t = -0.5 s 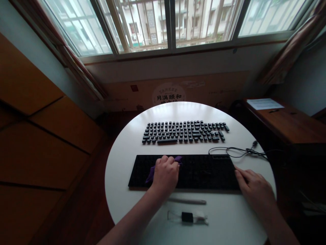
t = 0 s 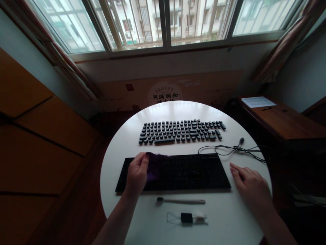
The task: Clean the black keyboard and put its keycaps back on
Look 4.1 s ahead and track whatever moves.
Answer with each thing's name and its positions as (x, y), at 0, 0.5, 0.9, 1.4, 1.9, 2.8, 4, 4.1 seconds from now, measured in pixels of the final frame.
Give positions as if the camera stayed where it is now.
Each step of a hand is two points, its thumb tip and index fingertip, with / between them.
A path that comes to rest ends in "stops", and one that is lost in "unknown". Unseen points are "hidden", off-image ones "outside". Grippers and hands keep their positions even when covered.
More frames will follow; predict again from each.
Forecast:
purple cleaning cloth: (153, 167) (56, 186) (115, 167) (115, 172) (113, 174) (143, 187) (146, 186) (151, 184)
black keyboard body with cable: (174, 172) (175, 174) (173, 173) (183, 175) (183, 174) (179, 173) (176, 172) (176, 172)
left hand: (148, 154)/(152, 158) (30, 174)/(49, 169) (117, 169)/(120, 170) (122, 171)/(126, 170) (129, 173)/(131, 174) (180, 173)/(181, 171) (177, 172)/(177, 176) (182, 172)/(184, 174)
right hand: (233, 170)/(230, 165) (232, 172)/(229, 166) (224, 167)/(222, 164) (229, 169)/(228, 168) (228, 170)/(227, 167) (227, 169)/(225, 165) stops

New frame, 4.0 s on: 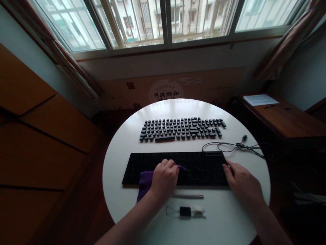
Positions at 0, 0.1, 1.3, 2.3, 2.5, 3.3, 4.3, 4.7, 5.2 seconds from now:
purple cleaning cloth: (147, 181) (151, 179) (44, 178) (132, 178) (143, 179) (150, 182) (161, 165) (166, 165) (171, 166)
left hand: (176, 168)/(177, 172) (182, 167)/(183, 169) (45, 178)/(53, 181) (154, 175)/(158, 174) (168, 176)/(170, 177) (176, 174)/(176, 178) (161, 170)/(163, 170) (163, 172)/(166, 171) (169, 172)/(170, 171)

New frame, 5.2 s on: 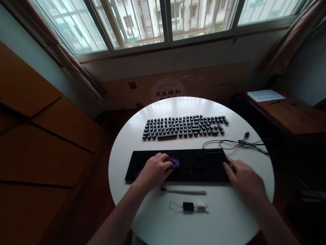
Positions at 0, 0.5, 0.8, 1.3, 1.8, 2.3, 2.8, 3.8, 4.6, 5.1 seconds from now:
purple cleaning cloth: (173, 163) (175, 164) (175, 165) (176, 164) (177, 165) (102, 157) (127, 168) (170, 167) (149, 176) (161, 169)
left hand: (172, 169)/(172, 168) (171, 168)/(175, 169) (172, 168)/(175, 170) (171, 167)/(175, 168) (172, 167)/(175, 170) (84, 151)/(91, 145) (122, 172)/(125, 169) (168, 170)/(173, 167) (180, 175)/(181, 176) (160, 153)/(164, 153)

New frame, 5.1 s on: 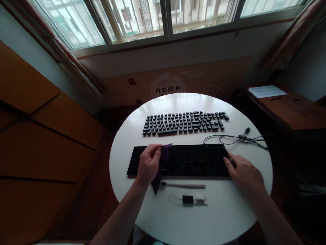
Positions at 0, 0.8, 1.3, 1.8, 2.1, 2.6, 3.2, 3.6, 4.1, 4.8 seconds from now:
purple cleaning cloth: (160, 163) (148, 168) (176, 168) (176, 168) (149, 168) (169, 163) (168, 163) (167, 163) (167, 164) (123, 160)
left hand: (160, 148)/(164, 148) (175, 169)/(176, 168) (176, 169)/(176, 166) (175, 173)/(177, 170) (175, 173)/(177, 172) (168, 167)/(171, 165) (169, 172)/(173, 170) (168, 171)/(172, 171) (169, 173)/(173, 171) (107, 154)/(105, 155)

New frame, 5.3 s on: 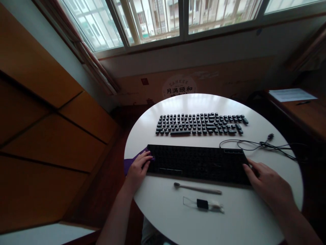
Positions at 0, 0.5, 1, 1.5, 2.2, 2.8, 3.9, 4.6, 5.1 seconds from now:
purple cleaning cloth: (132, 161) (145, 157) (153, 149) (255, 225) (286, 177) (257, 161) (259, 175) (269, 185) (279, 182)
black keyboard body with cable: (195, 164) (194, 163) (194, 163) (193, 164) (188, 161) (188, 161) (196, 156) (192, 167) (194, 169)
left hand: (148, 160)/(151, 156) (142, 161)/(143, 162) (154, 150)/(156, 150) (239, 233)/(246, 236) (143, 148)/(141, 148) (153, 145)/(147, 152) (134, 147)/(146, 148) (144, 165)/(145, 154) (145, 167)/(149, 156)

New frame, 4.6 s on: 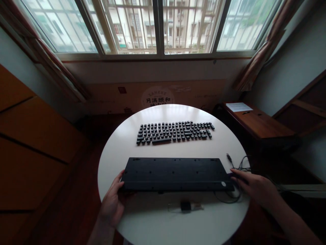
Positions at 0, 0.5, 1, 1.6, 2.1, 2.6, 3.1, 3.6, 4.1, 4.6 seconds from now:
purple cleaning cloth: (234, 178) (236, 171) (129, 182) (132, 164) (130, 164) (127, 182) (139, 180) (196, 172) (226, 168) (225, 170)
left hand: (125, 181)/(125, 169) (126, 184)/(130, 170) (124, 178)/(133, 172) (126, 181)/(133, 174) (128, 187)/(133, 173) (127, 182)/(130, 177) (131, 179)/(134, 169) (129, 178)/(132, 166) (132, 182)/(134, 168) (136, 192)/(137, 170)
right hand: (236, 179)/(231, 171) (234, 183)/(228, 170) (137, 186)/(134, 184) (137, 162)/(134, 163) (131, 165)/(131, 163) (128, 179)/(127, 182) (141, 192)/(139, 192) (198, 180)/(194, 182) (226, 172)/(223, 172) (225, 173)/(223, 174)

